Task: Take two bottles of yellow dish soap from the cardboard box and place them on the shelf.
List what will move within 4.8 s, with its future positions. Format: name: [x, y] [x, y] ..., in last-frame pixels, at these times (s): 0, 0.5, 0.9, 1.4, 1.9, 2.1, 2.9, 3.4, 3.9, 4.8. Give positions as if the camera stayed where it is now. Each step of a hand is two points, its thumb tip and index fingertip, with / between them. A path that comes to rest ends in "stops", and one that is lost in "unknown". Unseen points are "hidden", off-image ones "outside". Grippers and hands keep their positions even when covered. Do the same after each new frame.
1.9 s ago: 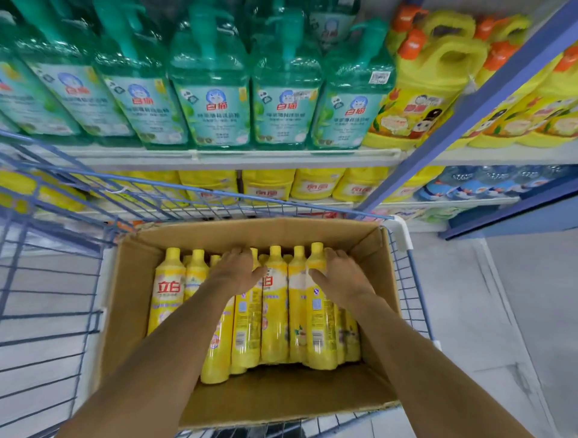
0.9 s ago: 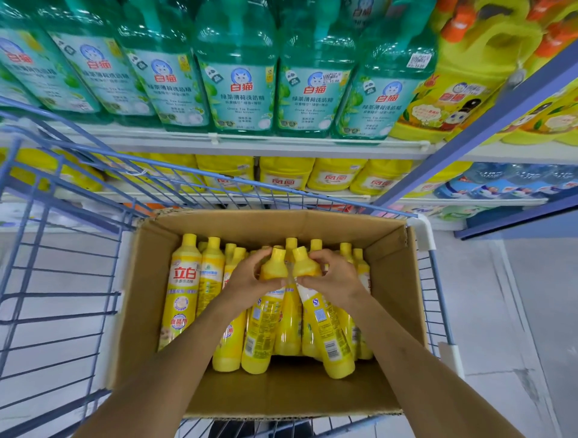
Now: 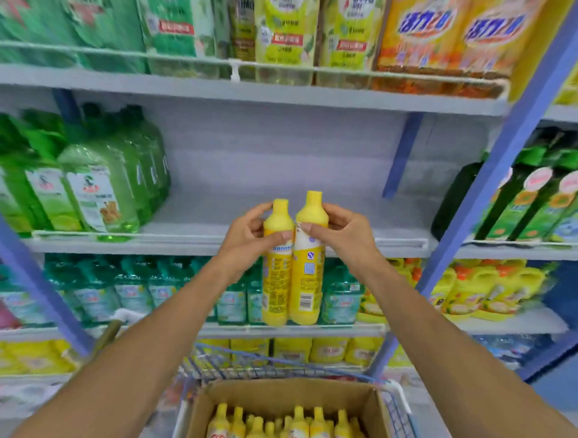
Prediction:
yellow dish soap bottle: [277, 264] [281, 175] [272, 173] [272, 178] [274, 178] [274, 177] [271, 175] [270, 175] [270, 175] [265, 159]
yellow dish soap bottle: [308, 259] [308, 174] [296, 179] [296, 180] [297, 180] [296, 180] [294, 178] [294, 177] [293, 177] [284, 161]
left hand: [290, 238]/[280, 206] [288, 160]/[276, 132] [284, 165]/[273, 147] [282, 197]/[273, 182] [283, 205]/[271, 191] [283, 206]/[269, 190] [282, 210]/[266, 199] [280, 212]/[267, 200] [279, 214]/[266, 198] [271, 194]/[263, 187]
right hand: [304, 229]/[310, 212] [300, 159]/[309, 137] [289, 167]/[299, 150] [288, 181]/[299, 170] [284, 193]/[300, 184] [285, 196]/[300, 185] [280, 206]/[296, 198] [282, 208]/[293, 195] [281, 209]/[295, 197] [272, 196]/[284, 192]

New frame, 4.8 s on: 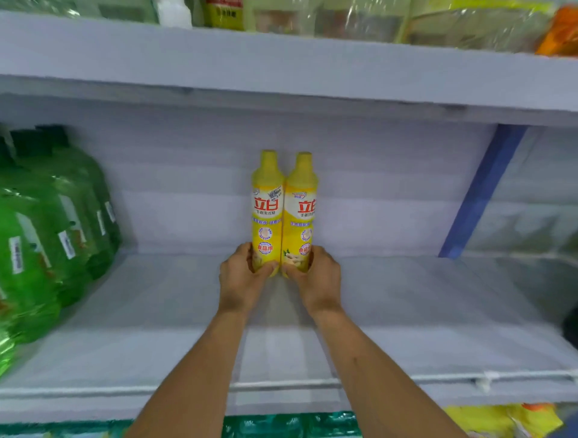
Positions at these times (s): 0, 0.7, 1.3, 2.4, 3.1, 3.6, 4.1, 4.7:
yellow dish soap bottle: [267, 213] [264, 205] [266, 185] stops
yellow dish soap bottle: [299, 215] [294, 206] [300, 188] stops
left hand: [278, 264]/[264, 252] [277, 253]/[260, 245] [274, 276]/[257, 260] outside outside outside outside outside
right hand: [279, 267]/[298, 258] [277, 255]/[298, 247] [291, 272]/[310, 260] outside outside outside outside outside

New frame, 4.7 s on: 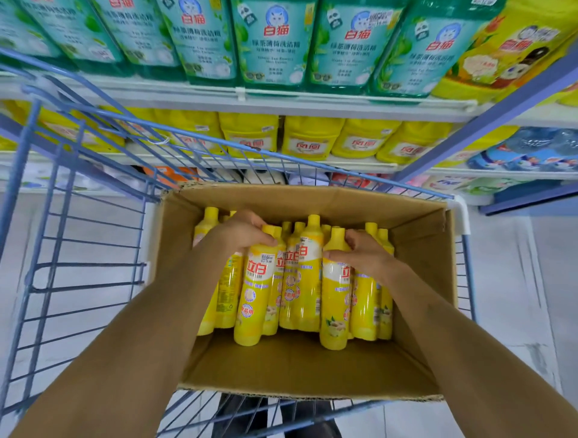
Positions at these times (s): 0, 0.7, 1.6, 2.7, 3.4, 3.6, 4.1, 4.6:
yellow dish soap bottle: [256, 286] [275, 279] hidden hidden hidden hidden hidden hidden
yellow dish soap bottle: [336, 289] [355, 282] hidden hidden hidden hidden hidden hidden
left hand: [278, 245]/[269, 238] [306, 218]/[294, 189] unknown
right hand: [321, 255]/[330, 245] [339, 227]/[367, 229] unknown

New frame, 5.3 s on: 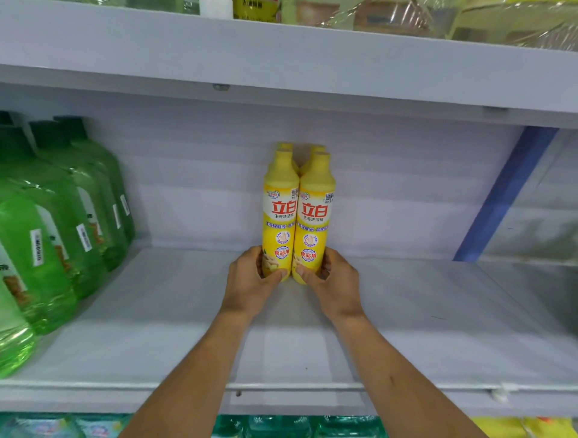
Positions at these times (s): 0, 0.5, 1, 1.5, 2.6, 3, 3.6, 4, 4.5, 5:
yellow dish soap bottle: [280, 217] [284, 166] stops
yellow dish soap bottle: [313, 219] [323, 167] stops
left hand: [287, 272]/[278, 254] [274, 287]/[251, 259] [308, 416]/[277, 319] outside outside outside outside outside outside outside
right hand: [295, 267]/[308, 251] [318, 281]/[338, 260] [347, 396]/[363, 313] outside outside outside outside outside outside outside

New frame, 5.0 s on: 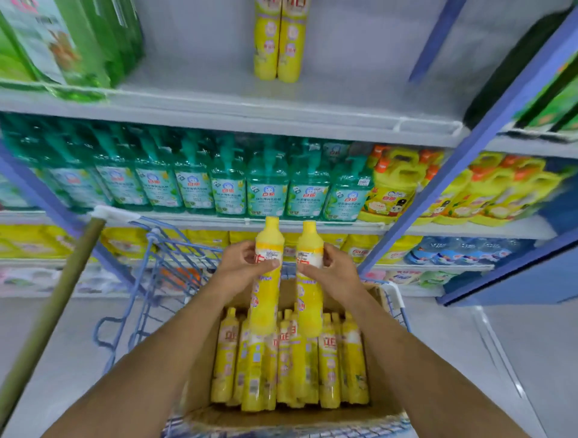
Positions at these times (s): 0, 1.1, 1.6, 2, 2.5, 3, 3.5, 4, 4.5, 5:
yellow dish soap bottle: [266, 275] [273, 17] [262, 26] [266, 31] [268, 35] [266, 39] [264, 34] [265, 32] [266, 34] [265, 37]
yellow dish soap bottle: [309, 279] [311, 24] [295, 27] [298, 35] [299, 35] [298, 40] [295, 35] [295, 33] [296, 34] [292, 40]
left hand: [278, 263]/[272, 252] outside [278, 11]/outside [278, 40]/[265, 20] [280, 52]/[260, 31] [275, 77]/[260, 59] [272, 75]/[258, 64] [272, 72]/[261, 61] [274, 71]/[262, 61] [268, 67]/[247, 63]
right hand: [298, 267]/[307, 255] [294, 2]/outside [281, 11]/outside [288, 28]/[305, 7] [290, 35]/[301, 18] [282, 73]/[297, 57] [280, 74]/[295, 62] [279, 71]/[290, 63] [280, 65]/[291, 61] [284, 61]/[299, 58]

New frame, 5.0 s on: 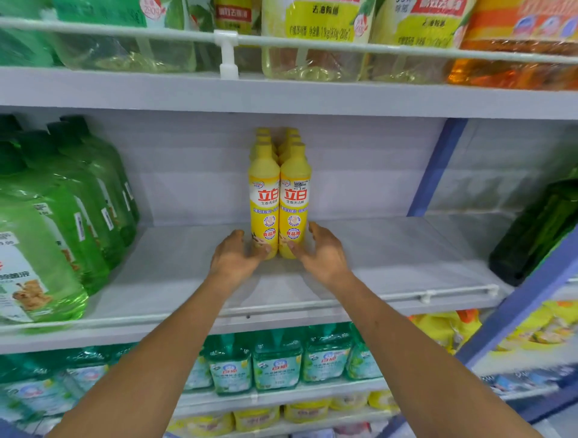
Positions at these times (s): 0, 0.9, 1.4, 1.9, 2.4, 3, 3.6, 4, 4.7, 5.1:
yellow dish soap bottle: hidden outside outside outside outside outside outside [368, 349] [264, 243] [265, 238]
yellow dish soap bottle: hidden outside outside outside outside outside outside [394, 335] [299, 237] [298, 234]
left hand: [270, 246]/[245, 237] outside/[319, 392] outside outside outside outside outside [370, 341]/[337, 299] [285, 252]/[254, 225] [273, 259]/[261, 232]
right hand: [287, 242]/[301, 229] outside/[395, 364] outside outside outside outside outside [369, 335]/[387, 295] [282, 246]/[299, 212] [287, 256]/[304, 222]

